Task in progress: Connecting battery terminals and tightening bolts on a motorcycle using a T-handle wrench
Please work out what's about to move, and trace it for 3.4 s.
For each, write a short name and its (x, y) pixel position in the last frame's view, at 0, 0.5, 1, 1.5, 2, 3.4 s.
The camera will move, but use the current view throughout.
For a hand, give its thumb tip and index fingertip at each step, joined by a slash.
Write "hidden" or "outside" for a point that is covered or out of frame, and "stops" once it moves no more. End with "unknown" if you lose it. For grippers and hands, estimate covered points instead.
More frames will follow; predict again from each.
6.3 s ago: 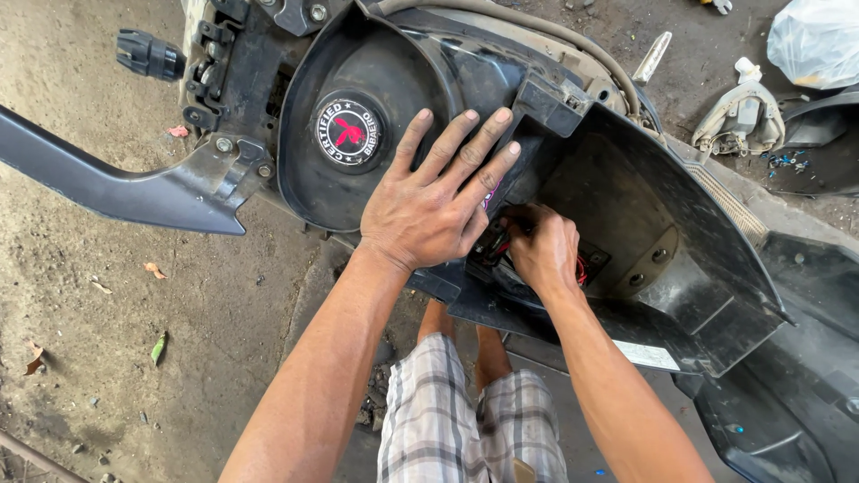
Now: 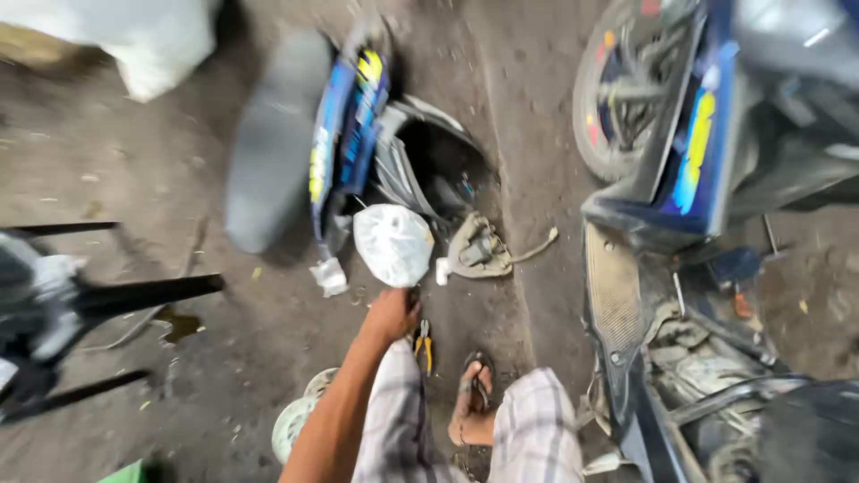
dusty gray tail light assembly with wire: (479, 250) (479, 250) (479, 250) (495, 263) (491, 287) (491, 287)
small black plastic cover: (447, 201) (447, 201) (475, 200) (466, 198) (465, 188) hidden
left hand: (419, 314)/(415, 310) (487, 227)/(483, 229) (476, 228)/(472, 229) (472, 205)/(469, 203) (458, 200)/(458, 198) (477, 188)/(478, 190)

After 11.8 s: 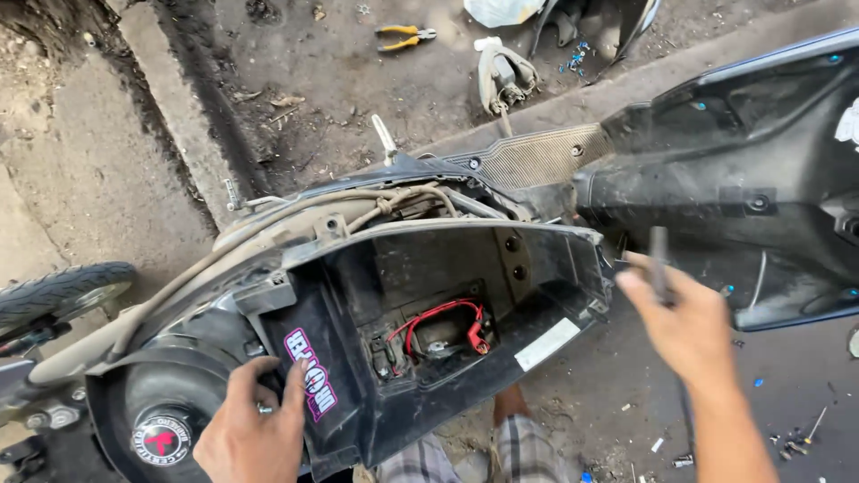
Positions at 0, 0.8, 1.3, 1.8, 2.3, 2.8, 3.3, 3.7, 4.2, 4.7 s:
metal T-handle wrench: (664, 288) (646, 313) (766, 380) (740, 373) (714, 365) (690, 343) (637, 293) (633, 259) (593, 301) (604, 288)
small silver bolts: hidden hidden (485, 311) (491, 275) (493, 289) (494, 285) hidden hidden hidden hidden
left hand: (303, 363)/(271, 360) (288, 363)/(254, 349) (484, 318)/(500, 301) (500, 284)/(501, 269) (518, 296)/(520, 278) (508, 285)/(502, 279) (503, 266)/(509, 263) (531, 408)/(487, 361) (462, 414)/(476, 361) (468, 414)/(475, 361)
right hand: (635, 281)/(637, 261) (602, 281)/(601, 281) (806, 391)/(754, 332) unknown

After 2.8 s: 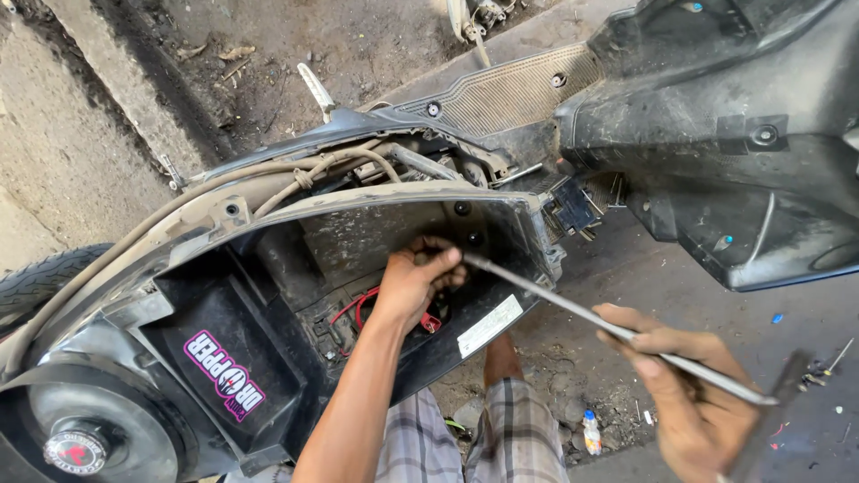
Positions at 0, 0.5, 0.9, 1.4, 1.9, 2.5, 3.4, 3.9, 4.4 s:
metal T-handle wrench: (634, 337) (567, 279) (561, 238) (510, 295) (524, 278) (513, 268) (607, 316) (628, 368) (625, 368)
small silver bolts: (443, 258) hidden hidden hidden hidden hidden (415, 272) (439, 280) (467, 262)
left hand: (457, 257)/(453, 249) (451, 235)/(460, 230) (475, 395)/(433, 343) (419, 393)/(430, 338) (427, 391)/(431, 338) (435, 396)/(425, 339) (416, 282)/(422, 260) (441, 291)/(450, 267) (466, 268)/(471, 258)
right hand: (645, 361)/(640, 350) (555, 280)/(550, 274) (546, 238)/(534, 230) (480, 287)/(490, 268) (499, 268)/(505, 260) (484, 268)/(508, 256) (582, 310)/(595, 301) (659, 384)/(676, 376) (631, 374)/(640, 370)

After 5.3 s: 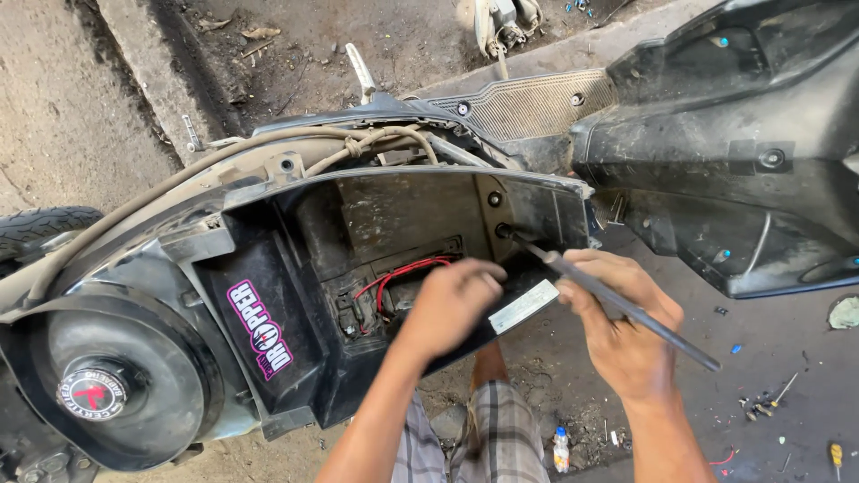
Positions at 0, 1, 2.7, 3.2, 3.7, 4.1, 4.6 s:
metal T-handle wrench: (584, 279) (560, 296) outside outside outside (488, 454) outside
left hand: (497, 289)/(505, 271) (486, 339)/(514, 289) outside (390, 426)/(411, 417) (381, 379)/(389, 377) (371, 397)/(374, 410) (373, 408)/(381, 395)
right hand: (562, 277)/(577, 263) (539, 302)/(570, 291) outside outside outside (490, 460)/(498, 453) outside

